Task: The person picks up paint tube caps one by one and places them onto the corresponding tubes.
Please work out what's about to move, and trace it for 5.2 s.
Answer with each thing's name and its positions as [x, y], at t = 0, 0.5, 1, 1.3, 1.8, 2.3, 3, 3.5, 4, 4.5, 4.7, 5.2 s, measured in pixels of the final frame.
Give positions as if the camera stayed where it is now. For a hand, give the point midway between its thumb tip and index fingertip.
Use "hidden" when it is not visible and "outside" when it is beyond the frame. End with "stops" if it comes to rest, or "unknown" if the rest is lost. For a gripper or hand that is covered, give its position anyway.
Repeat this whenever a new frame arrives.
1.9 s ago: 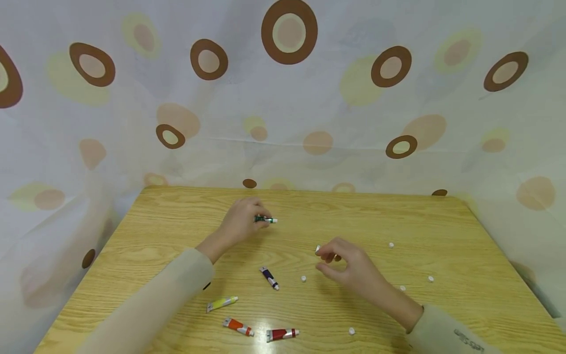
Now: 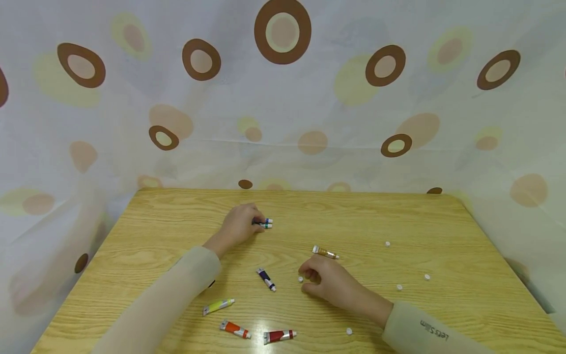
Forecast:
brown paint tube: hidden hidden hidden hidden [202, 260] [202, 260] [202, 260] [200, 261] [203, 262] [204, 256] [208, 253] [222, 246]
small white tube cap: [301, 279] [301, 279] [301, 280] [301, 280] [304, 274] [308, 269] [312, 261] [317, 258] [324, 256] [329, 254] stops
left hand: [273, 225] [273, 225] [273, 226] [271, 226] [261, 224] [248, 228] [228, 239] [220, 250] [216, 261] [215, 256] [218, 252] [231, 246]
right hand: [307, 278] [306, 279] [306, 279] [307, 279] [310, 273] [313, 269] [316, 260] [320, 257] [324, 255] [331, 252] [333, 251] [335, 249]

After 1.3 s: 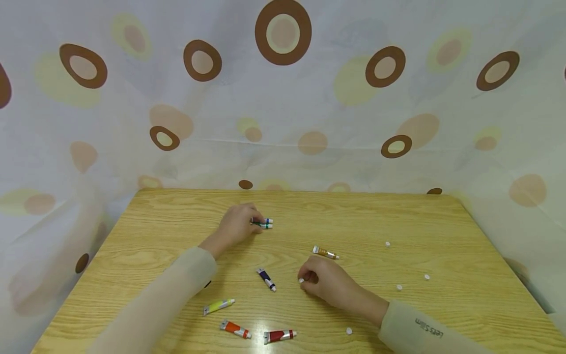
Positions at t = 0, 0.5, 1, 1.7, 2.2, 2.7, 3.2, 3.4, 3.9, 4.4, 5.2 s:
brown paint tube: hidden [203, 260] [203, 260] [203, 260] [201, 261] [204, 262] [205, 256] [209, 253] [223, 246] [238, 241] [251, 237]
small white tube cap: [302, 280] [305, 274] [308, 270] [312, 261] [317, 258] [325, 256] [330, 254] [331, 254] [332, 250] stops
left hand: [271, 226] [261, 225] [248, 228] [229, 240] [220, 251] [216, 261] [215, 256] [218, 252] [231, 246] [250, 241] [264, 235]
right hand: [307, 279] [310, 273] [313, 269] [317, 260] [320, 257] [325, 255] [332, 252] [333, 251] [336, 250] stops

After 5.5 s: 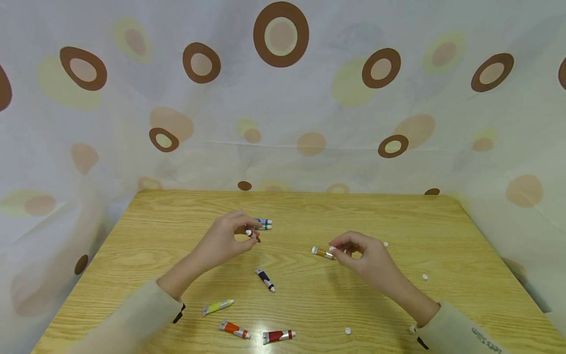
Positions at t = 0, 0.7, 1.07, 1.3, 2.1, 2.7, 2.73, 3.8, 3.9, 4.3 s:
brown paint tube: [254, 236] [269, 234] [277, 237] [283, 241] [292, 246] [297, 250] stops
small white tube cap: [332, 249] [332, 247] [332, 247] [331, 246] [325, 247] [318, 250] stops
left hand: [268, 233] [279, 235] [288, 238] [292, 241] [304, 248] [310, 251] stops
right hand: [335, 247] [335, 246] [334, 245] [333, 245] [329, 246] [323, 250] stops

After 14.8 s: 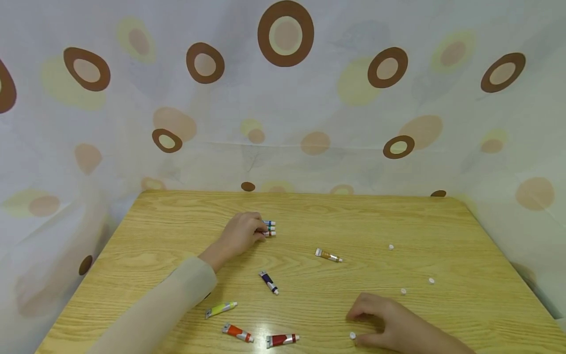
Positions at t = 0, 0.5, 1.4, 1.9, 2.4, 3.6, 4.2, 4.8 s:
small white tube cap: [352, 335] [352, 335] [352, 335] [352, 336] [353, 330] [359, 304] [360, 296] [357, 293]
left hand: [275, 234] [274, 233] [274, 234] [273, 234] [272, 236] [277, 274] [281, 287] [285, 283]
right hand: [353, 326] [353, 332] [354, 333] [353, 333] [354, 328] [360, 301] [361, 294] [358, 288]

